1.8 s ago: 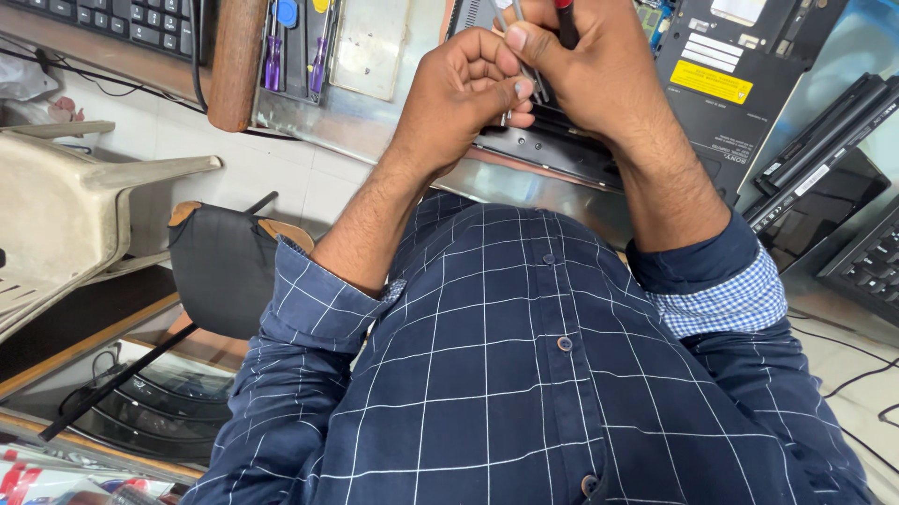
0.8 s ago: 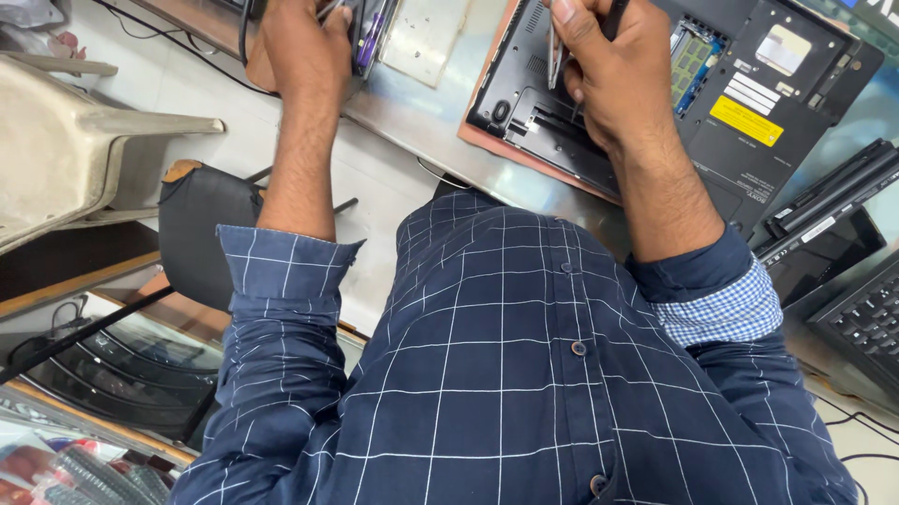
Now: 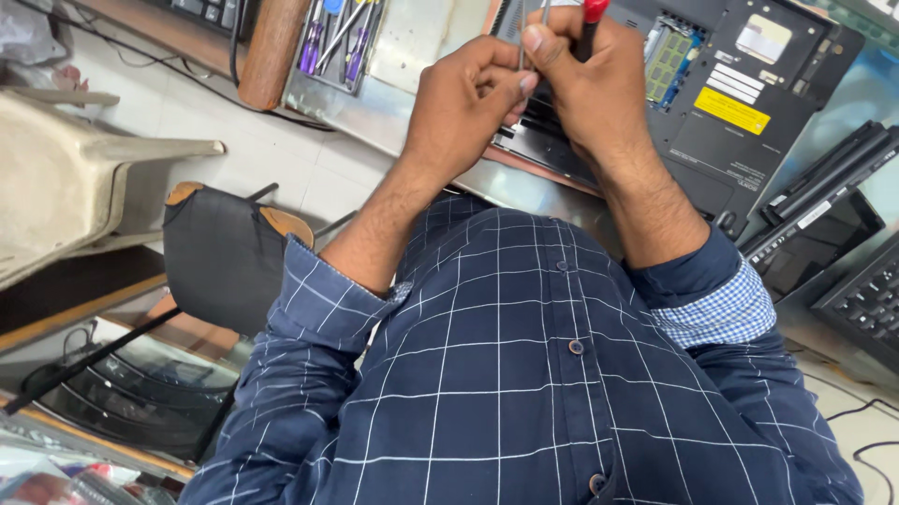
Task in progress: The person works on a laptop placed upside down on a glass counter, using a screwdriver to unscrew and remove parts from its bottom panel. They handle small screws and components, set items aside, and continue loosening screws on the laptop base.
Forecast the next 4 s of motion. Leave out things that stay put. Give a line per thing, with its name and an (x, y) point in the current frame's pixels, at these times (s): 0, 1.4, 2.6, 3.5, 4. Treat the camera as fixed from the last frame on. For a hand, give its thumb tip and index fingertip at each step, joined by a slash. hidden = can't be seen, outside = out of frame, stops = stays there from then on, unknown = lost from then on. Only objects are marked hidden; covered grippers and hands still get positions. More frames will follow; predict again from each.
black screwdriver with red cap: (587, 34) (569, 24) (577, 73) (571, 72) (562, 107)
long silver screwdriver shaft: (544, 14) (517, 49) (507, 18) outside outside
thin silver screwdriver shaft: (523, 36) (493, 38) (491, 31) (496, 41) (501, 33)
left hand: (530, 80)/(526, 69) (492, 88)/(493, 81) (516, 62)/(510, 33) (521, 58)/(512, 37) (528, 44)/(524, 38)
right hand: (528, 29)/(529, 45) (512, 38)/(520, 8) (544, 71)/(551, 68) (531, 80)/(538, 71) (542, 79)/(557, 60)

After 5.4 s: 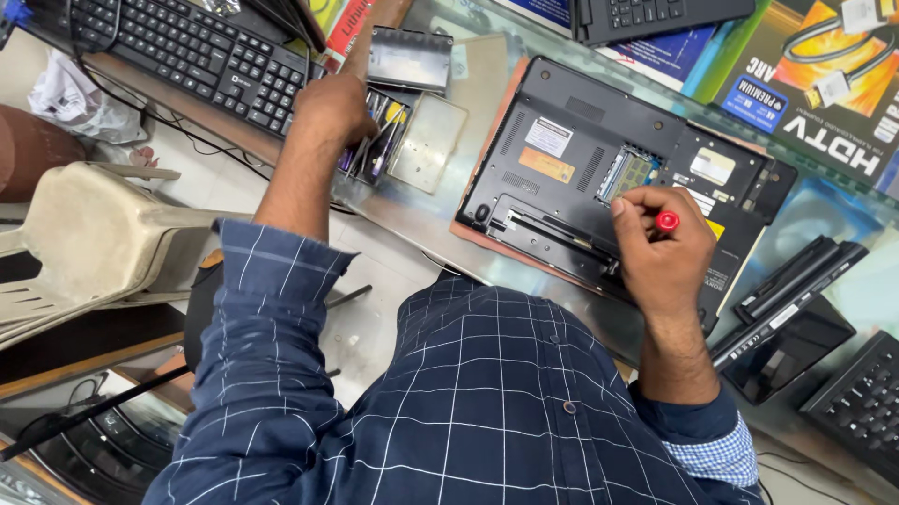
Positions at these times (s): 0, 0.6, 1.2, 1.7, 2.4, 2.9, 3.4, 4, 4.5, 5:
black screwdriver with red cap: (662, 226) (623, 240) (683, 231) (689, 228) (687, 248) (665, 231) stops
left hand: (373, 129)/(357, 113) (578, 213)/(585, 219) (630, 276)/(604, 268) (635, 262)/(616, 269) (646, 257)/(663, 227) unknown
right hand: (619, 202)/(626, 200) (589, 227)/(592, 216) (701, 220)/(687, 177) (706, 214)/(701, 170) (680, 247)/(703, 236) (652, 233)/(677, 219) (649, 235)/(672, 222) (649, 228)/(667, 219) (658, 233)/(678, 224) (645, 232)/(687, 235)

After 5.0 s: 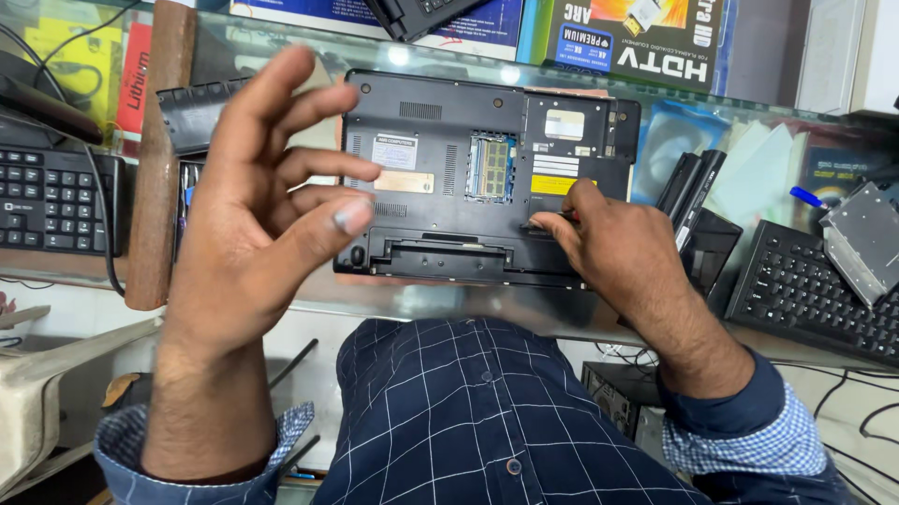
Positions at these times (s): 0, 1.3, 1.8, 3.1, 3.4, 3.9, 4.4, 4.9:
black screwdriver with red cap: (558, 220) (544, 211) (549, 205) (557, 205) (556, 205) (543, 207) (530, 209) (530, 211)
left hand: (364, 221)/(299, 59) (365, 250)/(337, 190) (370, 248)/(348, 193) (367, 245)/(347, 196) (364, 246)/(346, 197) (362, 251)/(344, 201) stops
right hand: (538, 224)/(578, 213) (546, 227)/(548, 204) (552, 214)/(556, 199) (552, 203)/(575, 181) (552, 200)/(573, 181) (539, 234)/(538, 212) (558, 229)/(538, 206) (549, 239)/(534, 223)

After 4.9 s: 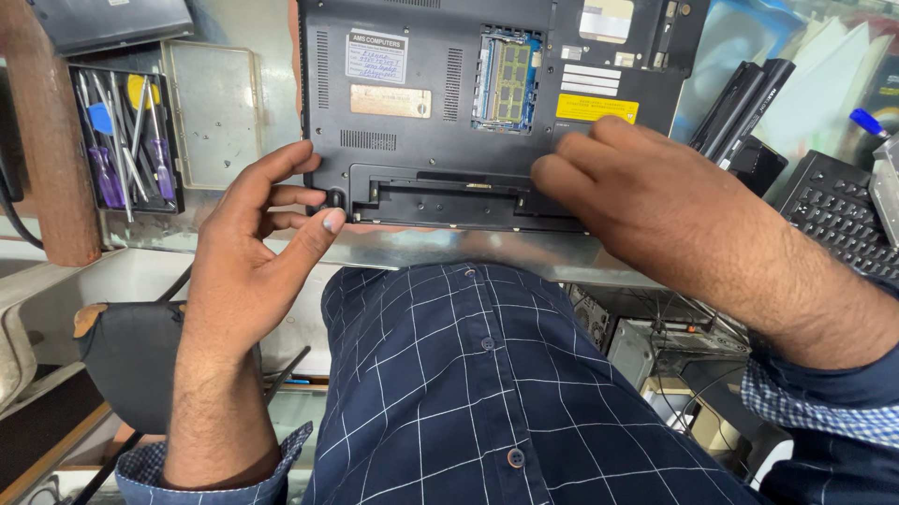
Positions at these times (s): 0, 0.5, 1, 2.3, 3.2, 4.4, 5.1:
black screwdriver with red cap: (562, 162) (561, 163) (559, 165) hidden (570, 180) (544, 252) (451, 169)
left hand: (338, 220)/(306, 146) (334, 223)/(303, 151) (338, 223)/(308, 151) (347, 224)/(317, 152) (411, 256)/(393, 181) (482, 276)/(481, 271) (323, 211)/(295, 159)
right hand: (584, 203)/(568, 183) (590, 185)/(592, 153) (584, 187)/(589, 162) (566, 198)/(571, 171) (594, 197)/(593, 173) (566, 260)/(568, 240) (444, 181)/(465, 162)

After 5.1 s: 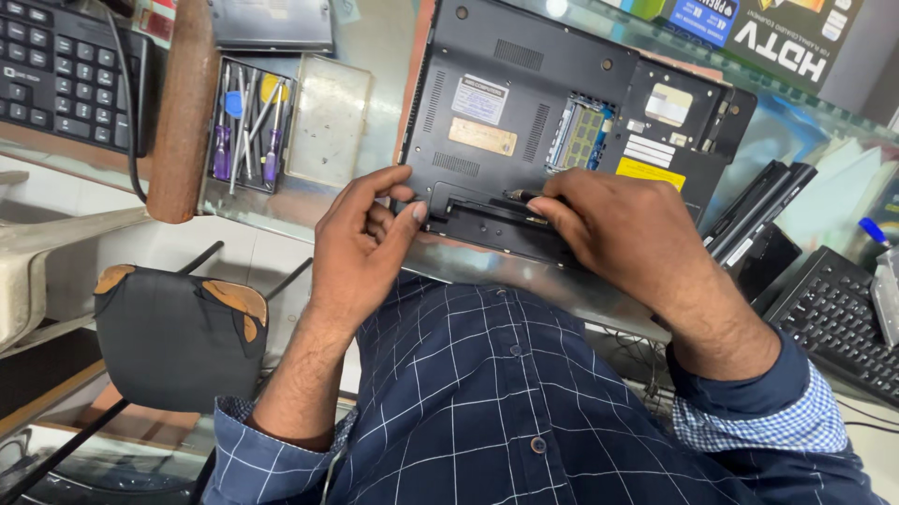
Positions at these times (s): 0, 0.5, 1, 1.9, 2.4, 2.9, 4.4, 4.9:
black screwdriver with red cap: (539, 201) (511, 192) (493, 188) (487, 184) (501, 190) (515, 196) (518, 205) (551, 206)
left hand: (421, 215)/(408, 170) (370, 207)/(361, 171) (364, 195)/(373, 158) (374, 185)/(389, 153) (408, 200)/(412, 166) (477, 241)/(474, 207) (472, 202)/(486, 166) (467, 188)/(482, 147)
right hand: (534, 208)/(550, 197) (506, 193)/(554, 195) (495, 199)/(501, 189) (493, 191)/(512, 195) (514, 226)/(497, 195) (512, 221)/(531, 189) (522, 217)/(537, 204) (539, 218)/(555, 203)

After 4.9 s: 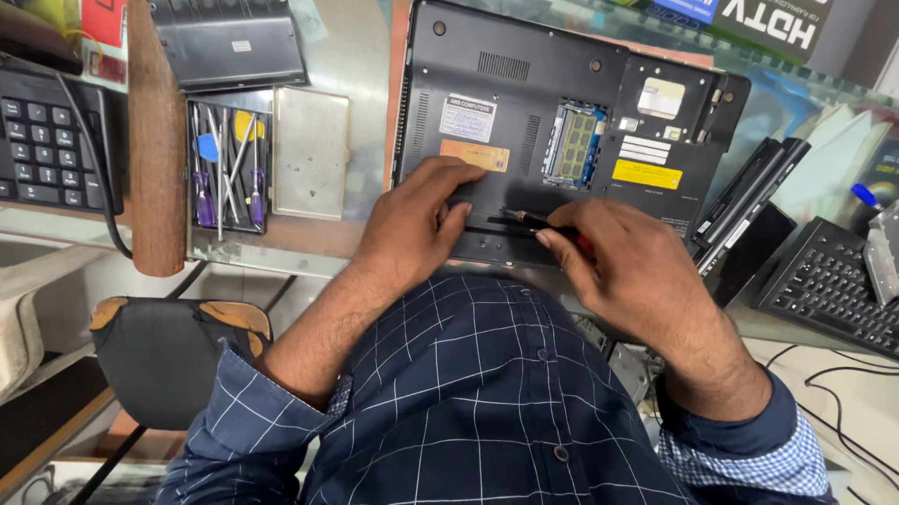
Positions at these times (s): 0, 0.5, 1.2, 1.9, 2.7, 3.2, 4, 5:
black screwdriver with red cap: (553, 230) (515, 214) hidden hidden hidden hidden hidden hidden
left hand: (466, 211)/(477, 170) (460, 207)/(474, 166) (447, 216)/(460, 182) (493, 212)/(499, 189) (515, 193)/(520, 158) (490, 215)/(498, 168) (490, 220)/(497, 175) (494, 222)/(492, 187)
right hand: (543, 244)/(557, 225) (512, 233)/(539, 225) (505, 293)/(508, 245) (497, 234)/(497, 206) (479, 199)/(478, 166) (498, 233)/(497, 200) (510, 232)/(496, 195) (507, 239)/(520, 212)

